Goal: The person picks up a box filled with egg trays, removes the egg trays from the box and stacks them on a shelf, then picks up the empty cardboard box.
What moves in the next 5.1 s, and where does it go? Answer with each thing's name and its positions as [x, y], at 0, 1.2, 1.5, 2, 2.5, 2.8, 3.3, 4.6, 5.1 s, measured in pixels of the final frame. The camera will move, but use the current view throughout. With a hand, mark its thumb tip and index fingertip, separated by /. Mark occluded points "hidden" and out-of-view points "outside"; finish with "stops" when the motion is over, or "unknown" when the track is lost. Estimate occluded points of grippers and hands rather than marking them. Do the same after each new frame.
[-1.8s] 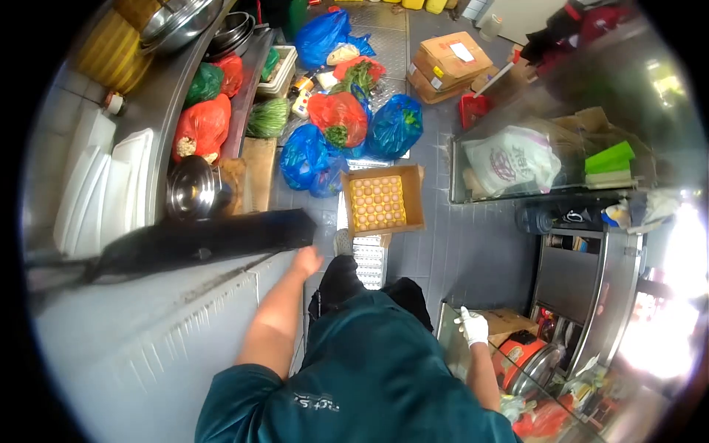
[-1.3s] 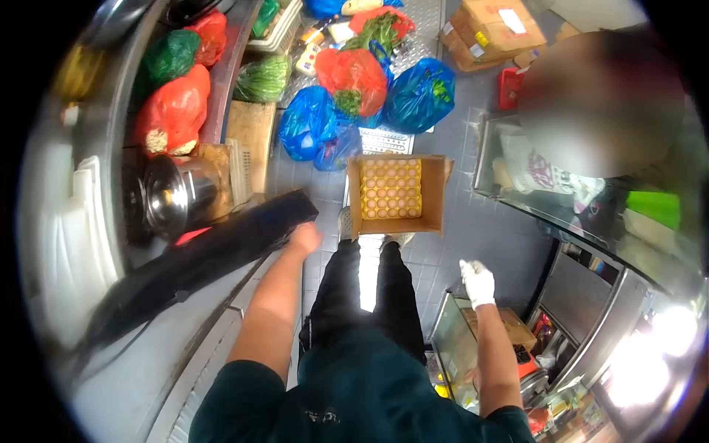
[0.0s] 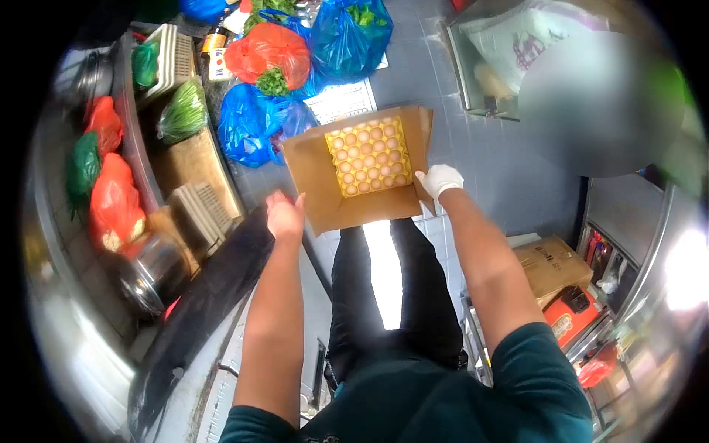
open cardboard box: [360, 168] [402, 199] [407, 228] [506, 264] [553, 340] [564, 373] [591, 373] [633, 303] [645, 271]
yellow tray of brown eggs: [369, 157] [398, 181] [408, 205] [502, 242] [550, 321] [562, 352] [588, 355] [623, 287] [633, 255]
left hand: [301, 195]/[288, 200] [333, 217]/[316, 221] [331, 262]/[312, 264] [471, 289]/[454, 279] [569, 351]/[566, 342] [589, 375]/[589, 367] [618, 372]/[617, 367] [627, 325]/[621, 326] [647, 286]/[643, 285]
right hand: [418, 173]/[432, 179] [488, 238]/[498, 248] [487, 306]/[491, 307] [523, 354]/[521, 348] [545, 393]/[539, 391] [553, 412]/[545, 413] [581, 403]/[572, 406] [651, 319]/[651, 317] [659, 291]/[657, 291]

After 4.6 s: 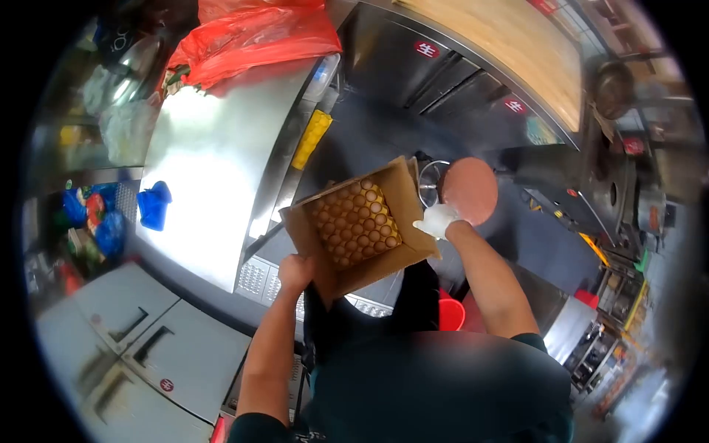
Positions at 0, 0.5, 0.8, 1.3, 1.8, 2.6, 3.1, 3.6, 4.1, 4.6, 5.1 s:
open cardboard box: [360, 229] [384, 176] [401, 159] [387, 156] [390, 151] [383, 154] [378, 162] stops
rolling stool with brown seat: [468, 190] [468, 190] [468, 190] [481, 188] [481, 186] [461, 222] [418, 278] [395, 300] [393, 290] [392, 280] [392, 280]
yellow tray of brown eggs: [354, 224] [375, 179] [390, 159] stops
left hand: [311, 258]/[303, 265] [341, 180]/[332, 185] [362, 146]/[350, 150] [338, 194]/[334, 192] [428, 178]/[429, 161] [408, 193]/[406, 192] [412, 243]/[417, 227] [383, 299]/[380, 295] [401, 292]/[391, 286] [367, 330]/[355, 332] [373, 350]/[365, 347]
right hand: [418, 226]/[431, 226] [438, 181]/[446, 186] [445, 170]/[453, 179] [477, 149]/[485, 148] [478, 146]/[485, 151] [470, 180]/[480, 188] [427, 254]/[432, 264] [403, 284]/[410, 285] [405, 291]/[411, 286] [440, 335]/[451, 333] [440, 349]/[443, 351]

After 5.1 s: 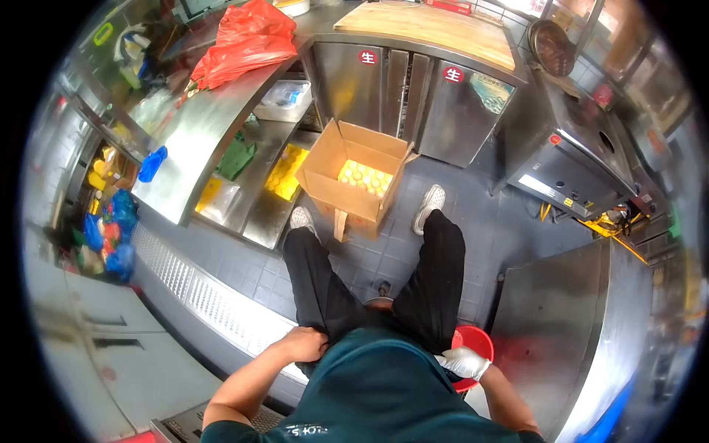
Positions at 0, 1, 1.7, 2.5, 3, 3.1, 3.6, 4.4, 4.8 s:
open cardboard box: [354, 177] [369, 182] [364, 204] [379, 196] [382, 193] [382, 195] [380, 196] [382, 175] [379, 190]
mostly empty yellow egg trays: [286, 172] [286, 172] [286, 172] [293, 160] [293, 160] [290, 165] [273, 198] stops
left hand: [327, 348]/[319, 347] [331, 178]/[328, 158] [333, 180]/[329, 173] [319, 164]/[305, 153] [312, 172]/[304, 160] [309, 178]/[300, 166] [292, 213]/[277, 201] [358, 179]/[359, 177] [360, 200]/[358, 200]
right hand: [433, 359]/[443, 368] [391, 173]/[420, 172] [400, 178]/[412, 178] [421, 164]/[427, 163] [419, 162]/[426, 165] [421, 164]/[427, 166] [421, 165]/[428, 167] [420, 168]/[432, 162] [419, 183]/[431, 175]

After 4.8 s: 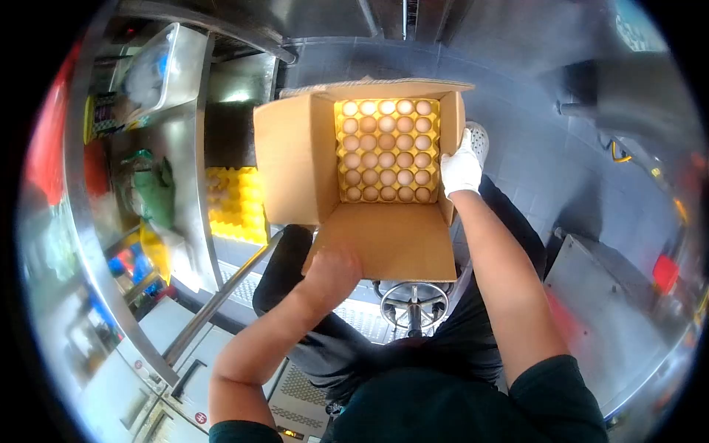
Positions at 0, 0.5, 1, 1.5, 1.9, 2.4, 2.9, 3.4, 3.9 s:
yellow tray of brown eggs: [388, 151] [388, 151] [388, 146] [388, 150] [389, 154] [386, 154] [376, 167] [333, 215] [272, 199]
left hand: [344, 267]/[340, 266] [396, 187]/[385, 192] [425, 261]/[418, 221] [360, 157]/[339, 145] [360, 159]/[347, 147] [354, 164]/[340, 145] [325, 185]/[310, 162] [276, 243]/[259, 220] [249, 234]/[242, 226]
right hand: [447, 156]/[468, 132] [411, 136]/[422, 134] [426, 136]/[438, 134] [424, 135]/[438, 134] [419, 134]/[428, 139] [421, 136]/[422, 154] [416, 152]/[426, 146] [365, 203]/[385, 183] [260, 171]/[274, 162]

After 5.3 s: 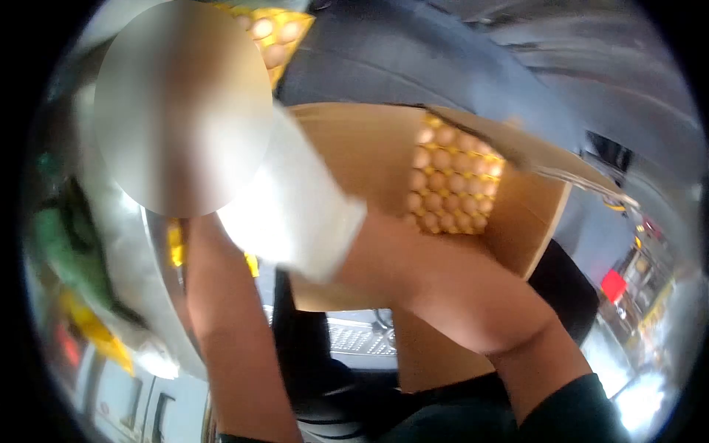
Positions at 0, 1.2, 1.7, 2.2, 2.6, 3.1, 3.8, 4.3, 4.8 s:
yellow tray of brown eggs: [271, 39] [225, 99] stops
yellow tray of brown eggs: [452, 177] [447, 179] [444, 184] [438, 183] [435, 185] [448, 195] [495, 266] [440, 359] [288, 258]
left hand: [183, 123]/[189, 127] [430, 226]/[433, 221] [422, 225]/[431, 215] [431, 219]/[432, 215] [440, 224]/[433, 219] [451, 242]/[446, 238] [492, 331]/[484, 314] [432, 406]/[430, 381] [251, 321]/[271, 288]
right hand: [215, 168]/[212, 131] [477, 144]/[463, 130] [449, 145]/[452, 121] [445, 146]/[445, 128] [439, 146]/[442, 142] [458, 166]/[451, 134] [551, 270]/[543, 201] [464, 432]/[475, 346] [256, 170]/[253, 112]

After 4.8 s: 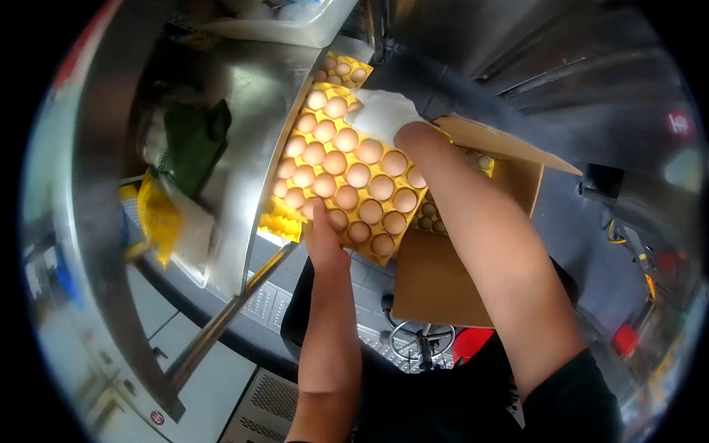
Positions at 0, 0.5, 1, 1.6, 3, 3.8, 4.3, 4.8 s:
yellow tray of brown eggs: [350, 171] [326, 112] [323, 104] [320, 94] stops
yellow tray of pale green eggs: [443, 205] [443, 205] [443, 205] [443, 205] [456, 193] [467, 189] [489, 205] [493, 252]
left hand: [316, 201]/[328, 201] [276, 115]/[282, 118] unknown
right hand: [356, 112]/[355, 98] [321, 61]/[322, 61] unknown

